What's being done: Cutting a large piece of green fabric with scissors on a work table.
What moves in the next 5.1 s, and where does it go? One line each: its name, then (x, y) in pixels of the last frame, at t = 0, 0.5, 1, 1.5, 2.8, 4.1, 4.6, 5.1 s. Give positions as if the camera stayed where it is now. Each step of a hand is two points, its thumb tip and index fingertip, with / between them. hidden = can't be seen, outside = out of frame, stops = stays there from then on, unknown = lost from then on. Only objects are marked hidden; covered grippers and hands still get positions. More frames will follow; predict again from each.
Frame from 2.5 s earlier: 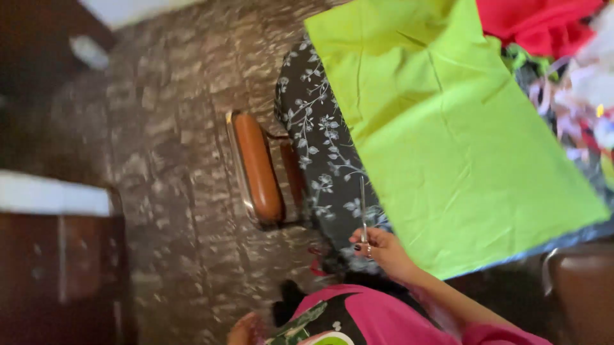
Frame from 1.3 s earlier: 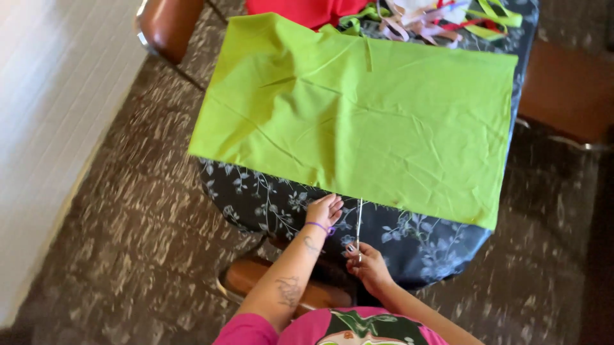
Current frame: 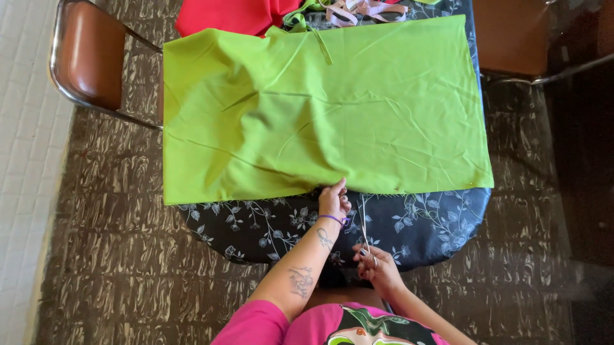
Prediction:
metal scissors: (365, 230) (361, 213) (358, 211) (359, 213) (360, 195) (358, 179) (358, 179) (357, 163)
left hand: (346, 179)/(340, 190) (352, 195)/(347, 202) (351, 196)/(343, 204) (353, 196)/(345, 204) (352, 191)/(342, 200) (353, 187)/(346, 197) (352, 188)/(345, 200) (350, 188)/(340, 200)
right hand: (361, 254)/(355, 248) (355, 228)/(352, 228) (349, 224)/(350, 227) (348, 226)/(350, 228) (352, 204)/(353, 216) (351, 189)/(354, 200) (348, 191)/(354, 200) (350, 174)/(357, 186)

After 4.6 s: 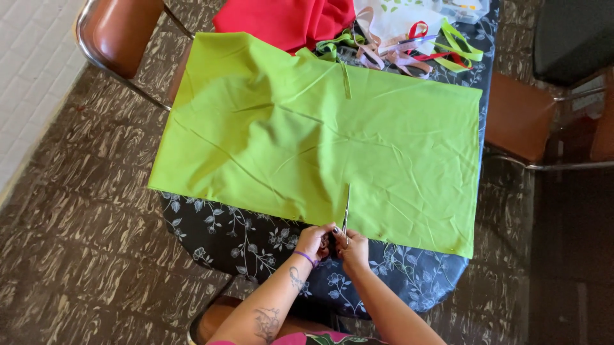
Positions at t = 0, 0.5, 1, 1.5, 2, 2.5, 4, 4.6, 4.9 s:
metal scissors: (345, 217) (349, 201) (348, 202) (351, 186) (351, 186) (350, 188) (353, 166) stops
right hand: (333, 226)/(336, 236) (340, 209)/(342, 223) (335, 212)/(338, 221) (342, 194)/(345, 206) (340, 194)/(343, 206) (337, 197)/(336, 204) (346, 173)/(355, 189) (344, 165)/(353, 181) (342, 167)/(344, 178)

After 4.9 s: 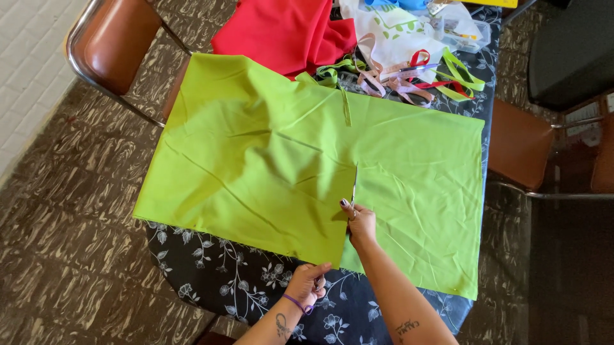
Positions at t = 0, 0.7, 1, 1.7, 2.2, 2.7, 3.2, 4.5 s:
metal scissors: (353, 195) (357, 177) (358, 178) (360, 168) (360, 162) (360, 166) (363, 150) (363, 142)
left hand: (332, 263)/(314, 275) (332, 265)/(315, 277) (332, 265)/(313, 279) (332, 266)/(311, 281) (331, 267)/(313, 281) (332, 267)/(312, 282) (330, 269)/(310, 285) (329, 272)/(311, 288)
right hand: (341, 200)/(343, 210) (348, 182)/(361, 202) (346, 184)/(359, 202) (351, 174)/(362, 193) (351, 168)/(364, 188) (346, 173)/(345, 181) (353, 155)/(367, 175) (353, 145)/(367, 164)

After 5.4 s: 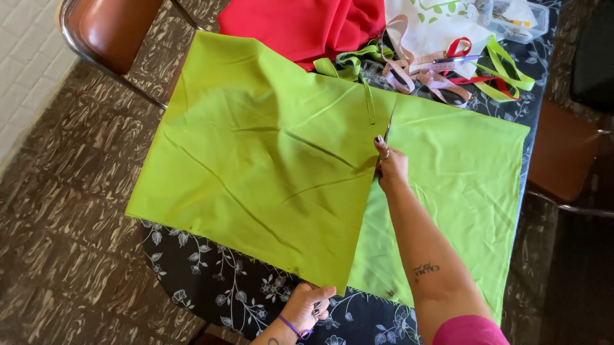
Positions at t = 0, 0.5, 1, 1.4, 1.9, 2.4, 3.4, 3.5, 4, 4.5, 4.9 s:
metal scissors: (388, 133) (387, 135) (390, 123) (391, 117) (389, 120) (390, 116) outside outside outside outside outside
large green fabric: (322, 177) (323, 177) (323, 177) (324, 175) (323, 176) (324, 174) (259, 163) (259, 161) (268, 169) stops
smaller green fabric piece: hidden hidden hidden hidden hidden hidden (437, 217) (437, 217) (425, 221) (431, 210) (414, 203)
left hand: (335, 290)/(313, 306) (334, 290)/(314, 305) (334, 292)/(314, 306) (334, 291)/(312, 305) (333, 290)/(312, 306) (333, 292)/(312, 307) (331, 275)/(318, 284) (337, 280)/(329, 283) (376, 288)/(371, 291) (438, 287)/(435, 302) (396, 305)/(396, 317)
right hand: (375, 137)/(390, 160) (372, 138)/(386, 159) (378, 126)/(391, 150) (380, 119)/(394, 143) (375, 124)/(379, 138) (377, 120)/(388, 138) outside outside outside unknown

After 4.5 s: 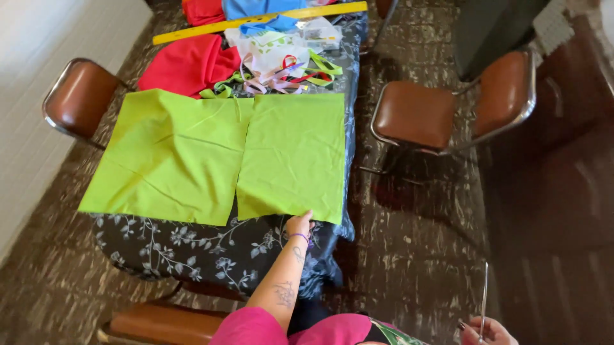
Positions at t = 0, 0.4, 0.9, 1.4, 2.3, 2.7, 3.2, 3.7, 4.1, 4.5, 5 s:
metal scissors: (408, 271) (442, 220) (415, 140) (388, 120) (385, 120) (374, 122) (375, 127) (375, 126) (372, 124) (367, 120) (369, 118)
left hand: (310, 210)/(311, 222) (279, 228)/(284, 240) (344, 139)/(324, 127) (353, 103)/(330, 103) (357, 109)/(332, 104) stops

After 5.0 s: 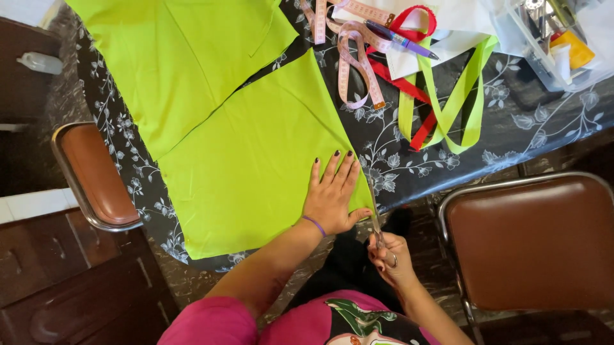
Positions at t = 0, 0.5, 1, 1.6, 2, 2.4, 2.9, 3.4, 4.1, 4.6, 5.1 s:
metal scissors: (376, 225) (376, 227) (441, 245) (375, 208) (403, 183) (407, 170) (415, 187) (413, 180) (392, 194) (369, 197) (347, 86)
smaller green fabric piece: (264, 160) (264, 160) (264, 160) (254, 170) (254, 178) (250, 176) (242, 155) (242, 155) (245, 173) (235, 186) (191, 192)
left hand: (373, 211)/(358, 162) (374, 211)/(358, 162) (368, 229)/(355, 182) (331, 218)/(331, 215) (357, 202)/(366, 184) (361, 182)/(356, 147) (339, 103)/(336, 67) (323, 87)/(319, 61) (330, 219)/(327, 216) (329, 218)/(324, 213) (233, 148)/(236, 149)
right hand: (381, 253)/(370, 248) (369, 250)/(371, 248) (411, 273)/(416, 258) (347, 226)/(368, 221) (370, 202)/(397, 205) (370, 198)/(396, 199) (374, 198)/(400, 209) (377, 200)/(402, 206) (368, 217)/(383, 209) (338, 207)/(358, 202) (329, 147)/(343, 133)

